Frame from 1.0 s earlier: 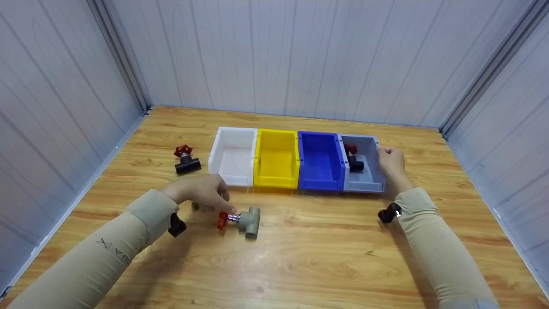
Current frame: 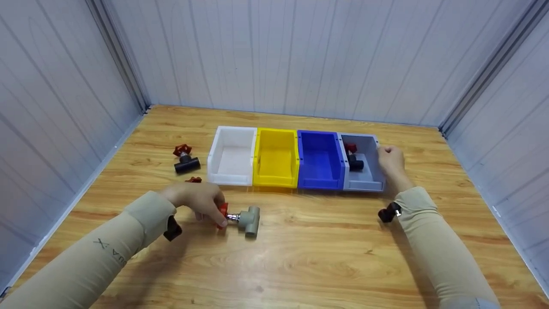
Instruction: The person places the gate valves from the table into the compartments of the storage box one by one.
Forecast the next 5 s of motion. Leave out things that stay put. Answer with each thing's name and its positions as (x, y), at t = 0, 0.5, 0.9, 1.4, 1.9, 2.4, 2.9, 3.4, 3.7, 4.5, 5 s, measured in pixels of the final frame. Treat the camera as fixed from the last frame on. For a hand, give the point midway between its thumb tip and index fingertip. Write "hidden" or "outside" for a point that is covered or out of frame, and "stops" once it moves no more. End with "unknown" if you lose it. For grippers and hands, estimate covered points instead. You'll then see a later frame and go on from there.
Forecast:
gray gate valve with red handwheel: (240, 219) (242, 218) (248, 217) (257, 214) (264, 213) (269, 210) (273, 200) (277, 187) (279, 178) (285, 163) (283, 153)
left hand: (221, 218) (225, 214) (235, 209) (254, 202) (264, 204) (267, 201) (268, 190) (272, 172) (277, 161) (285, 156) (284, 147)

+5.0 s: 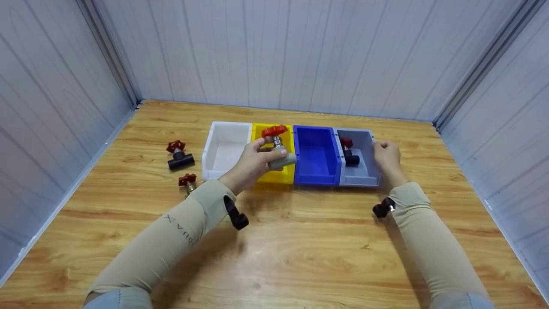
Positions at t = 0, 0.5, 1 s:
gray gate valve with red handwheel: (279, 149) (290, 141) hidden
left hand: (280, 142) (290, 135) unknown

